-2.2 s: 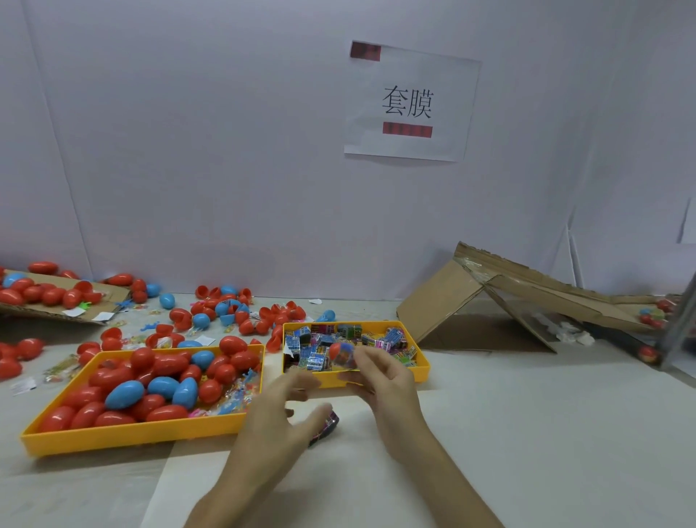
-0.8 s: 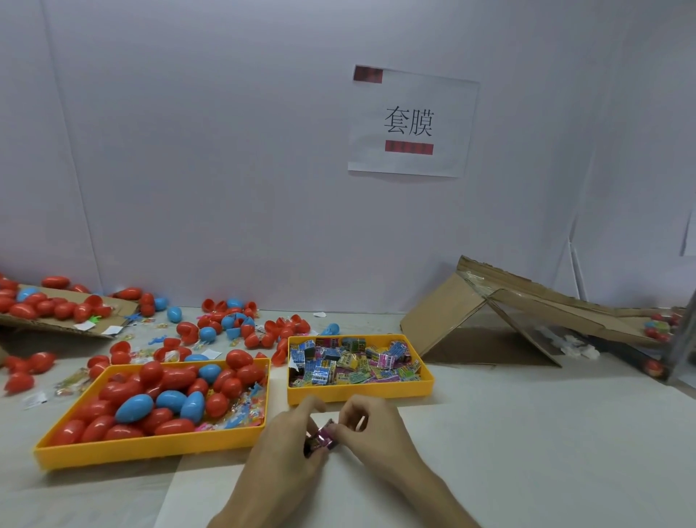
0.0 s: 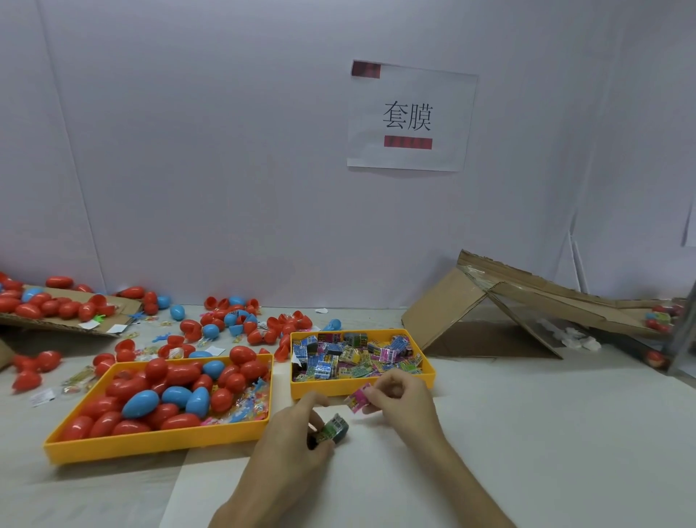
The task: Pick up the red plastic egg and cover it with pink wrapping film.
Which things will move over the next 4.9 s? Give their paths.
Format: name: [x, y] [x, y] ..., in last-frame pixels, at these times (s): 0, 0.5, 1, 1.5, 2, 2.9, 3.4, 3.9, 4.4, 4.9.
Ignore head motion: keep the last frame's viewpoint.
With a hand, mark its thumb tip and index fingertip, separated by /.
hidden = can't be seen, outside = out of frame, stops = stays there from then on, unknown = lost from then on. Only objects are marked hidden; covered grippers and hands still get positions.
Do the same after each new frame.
red plastic egg: [222, 400] [222, 400] [222, 400] [222, 400] [222, 400] [222, 400] [222, 400] [254, 385] [291, 368] [316, 383]
pink wrapping film: [360, 398] [346, 411] [336, 405] [336, 405] [338, 403] [335, 412] [348, 389] [348, 378] [344, 375] [343, 375]
left hand: [334, 437]/[335, 403] [340, 403]/[349, 410] [334, 408]/[336, 411] [332, 400]/[332, 409] [336, 400]/[331, 412] [324, 410]/[324, 422] [318, 391]/[319, 388] [226, 394]/[214, 372] [284, 370]/[292, 350] [306, 374]/[319, 373]
right hand: [366, 391]/[373, 395] [342, 397]/[348, 399] [335, 405]/[343, 407] [343, 399]/[346, 397] [341, 403]/[348, 406] [337, 404]/[326, 407] [358, 387]/[343, 378] [358, 382]/[346, 365] stops

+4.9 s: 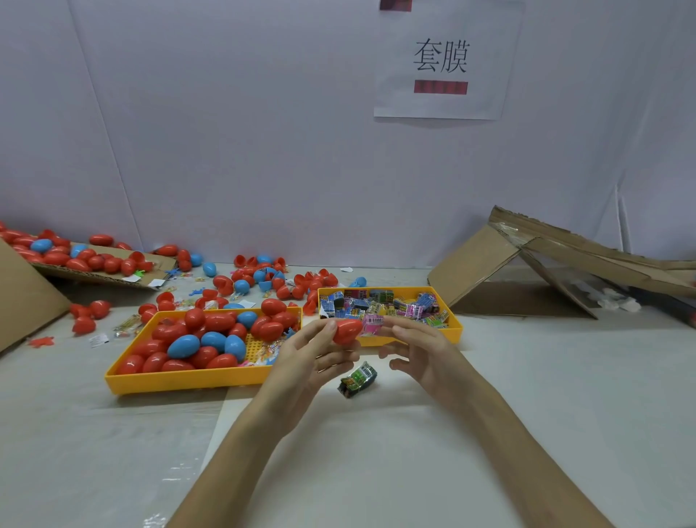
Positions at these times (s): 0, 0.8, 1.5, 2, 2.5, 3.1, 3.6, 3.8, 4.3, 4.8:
red plastic egg: [346, 330] [352, 341] [358, 352] [355, 357] [355, 346] [353, 347] [354, 350] [355, 352] [353, 348] [353, 340]
pink wrapping film: [372, 324] [367, 334] [368, 348] [363, 357] [366, 349] [365, 349] [364, 355] [365, 356] [357, 339] [353, 326]
left hand: [336, 321]/[348, 322] [346, 331]/[357, 326] [357, 335]/[362, 340] [355, 338]/[358, 341] [357, 341]/[360, 329] [353, 340]/[357, 331] [356, 343]/[362, 332] [357, 346]/[363, 339] [352, 339]/[352, 338] [350, 334]/[350, 338]
right hand: [389, 327]/[373, 315] [379, 336]/[366, 327] [368, 352]/[365, 327] [361, 353]/[364, 347] [368, 345]/[371, 342] [368, 344]/[371, 341] [365, 347]/[368, 344] [365, 346]/[368, 340] [358, 345]/[363, 344] [359, 349]/[358, 322]

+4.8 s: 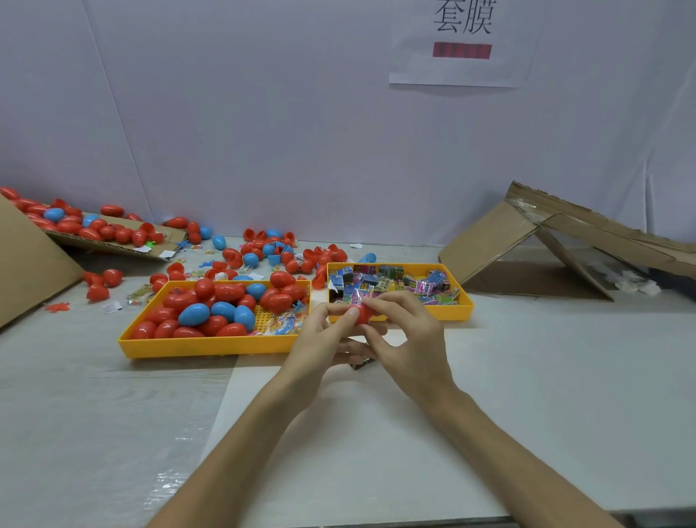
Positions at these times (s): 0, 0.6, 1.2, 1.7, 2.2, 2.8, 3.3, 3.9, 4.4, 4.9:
left hand: [359, 307]/[359, 311] [358, 304]/[362, 311] [356, 302]/[369, 304] [355, 294]/[383, 296] [354, 295]/[381, 303] [361, 298]/[379, 309] [357, 299]/[380, 305] [360, 302]/[381, 310] [359, 308]/[373, 302] [376, 321]/[376, 296]
right hand: [368, 322]/[368, 295] [372, 316]/[371, 298] [372, 315]/[374, 298] [366, 316]/[370, 286] [373, 316]/[376, 296] [365, 317]/[373, 283] [370, 318]/[374, 298] [370, 317]/[371, 298] [378, 314]/[376, 316] [382, 310]/[381, 314]

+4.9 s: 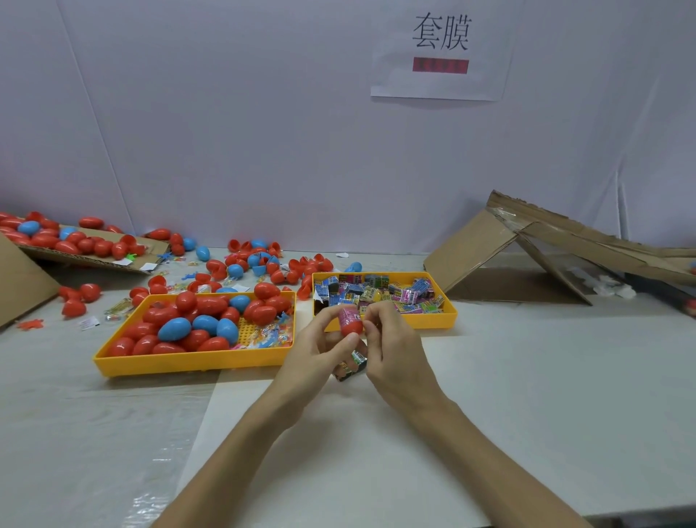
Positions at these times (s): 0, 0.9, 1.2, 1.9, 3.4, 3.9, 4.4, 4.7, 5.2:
red plastic egg: [351, 323] [349, 321] [352, 320] [353, 320] [349, 321] [349, 324] [348, 327] [335, 310] [344, 317]
pink wrapping film: [349, 316] [347, 315] [353, 314] [358, 317] [350, 315] [349, 317] [348, 322] [334, 304] [344, 312]
left hand: [359, 332]/[360, 307] [357, 329]/[359, 306] [358, 332]/[364, 297] [345, 321]/[360, 306] [356, 327]/[361, 301] [358, 330]/[357, 304] [357, 332]/[353, 311] [336, 313]/[344, 293] [349, 326]/[357, 298]
right hand: [366, 320]/[365, 324] [367, 321]/[365, 321] [371, 307]/[361, 298] [367, 320]/[368, 314] [365, 323]/[366, 325] [366, 327]/[367, 329] [363, 335]/[363, 332] [367, 316]/[367, 311] [362, 324]/[360, 315]

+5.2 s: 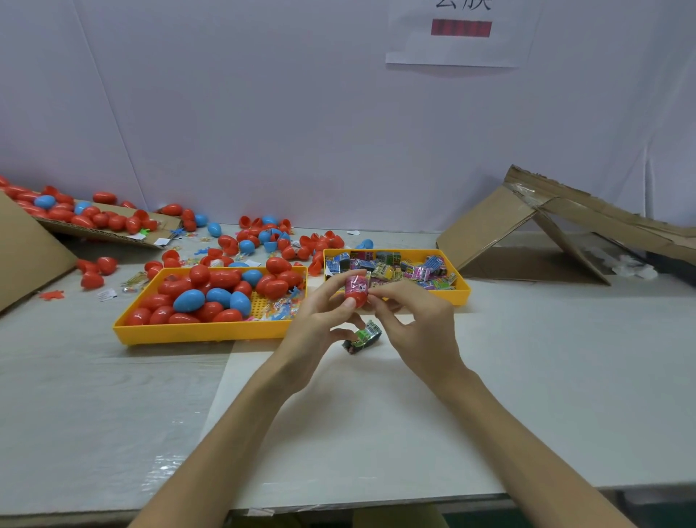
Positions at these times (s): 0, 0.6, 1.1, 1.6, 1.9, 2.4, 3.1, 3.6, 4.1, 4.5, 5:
red plastic egg: [357, 291] [359, 293] [365, 297] [367, 293] [364, 296] [375, 298] [358, 301] [356, 309] stops
pink wrapping film: [357, 285] [359, 287] [369, 294] [373, 293] [372, 300] [377, 303] [358, 300] [356, 307] [363, 307] [359, 302] [361, 307]
left hand: [361, 299]/[370, 271] [362, 302]/[368, 272] [360, 297]/[377, 274] [358, 298]/[365, 284] [365, 300]/[372, 280] [373, 302]/[375, 269] [365, 304]/[369, 276] [367, 311]/[372, 290] [371, 313]/[376, 293] [376, 318]/[368, 287] [376, 319]/[373, 290]
right hand: [374, 297]/[373, 289] [371, 293]/[374, 269] [384, 282]/[368, 276] [380, 293]/[370, 280] [372, 302]/[365, 282] [385, 290]/[377, 285] [368, 306]/[372, 302] [370, 310]/[373, 314] [375, 305]/[376, 311] [372, 300]/[369, 290] [373, 310]/[375, 310]

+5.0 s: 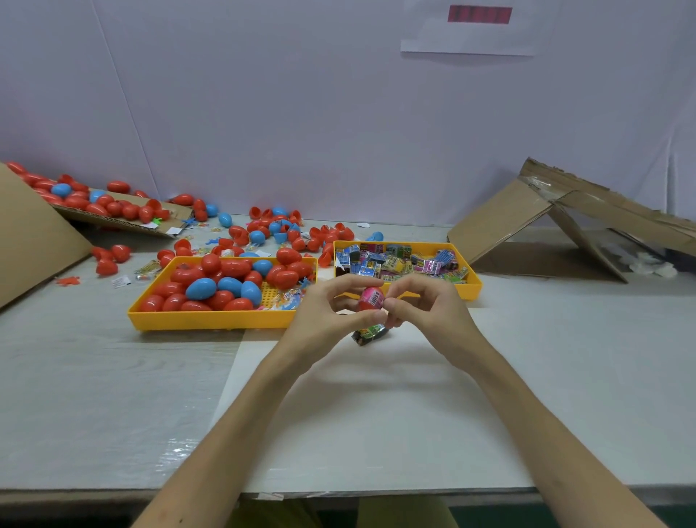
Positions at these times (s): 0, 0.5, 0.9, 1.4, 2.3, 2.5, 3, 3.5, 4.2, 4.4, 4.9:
red plastic egg: [371, 300] [373, 305] [374, 309] [369, 291] [378, 300] [378, 301] [362, 312] [360, 319] [365, 322] [374, 312] [376, 306]
pink wrapping film: [372, 298] [374, 303] [374, 308] [371, 289] [376, 300] [376, 301] [360, 307] [360, 311] [365, 313] [372, 303] [376, 302]
left hand: [386, 311]/[384, 282] [383, 309]/[390, 288] [386, 325]/[390, 293] [377, 298]/[368, 281] [370, 292]/[378, 286] [369, 289]/[377, 284] [361, 280]/[372, 291] [361, 282]/[372, 299] [368, 284]/[377, 304] [387, 302]/[389, 288] [383, 314]/[388, 288]
right hand: [383, 301]/[386, 302] [389, 299]/[390, 305] [440, 268]/[442, 273] [383, 297]/[386, 278] [385, 296]/[380, 281] [385, 299]/[382, 285] [375, 311]/[375, 303] [374, 317]/[372, 310] [376, 318]/[382, 319] [381, 314]/[388, 315] [385, 314]/[389, 313]

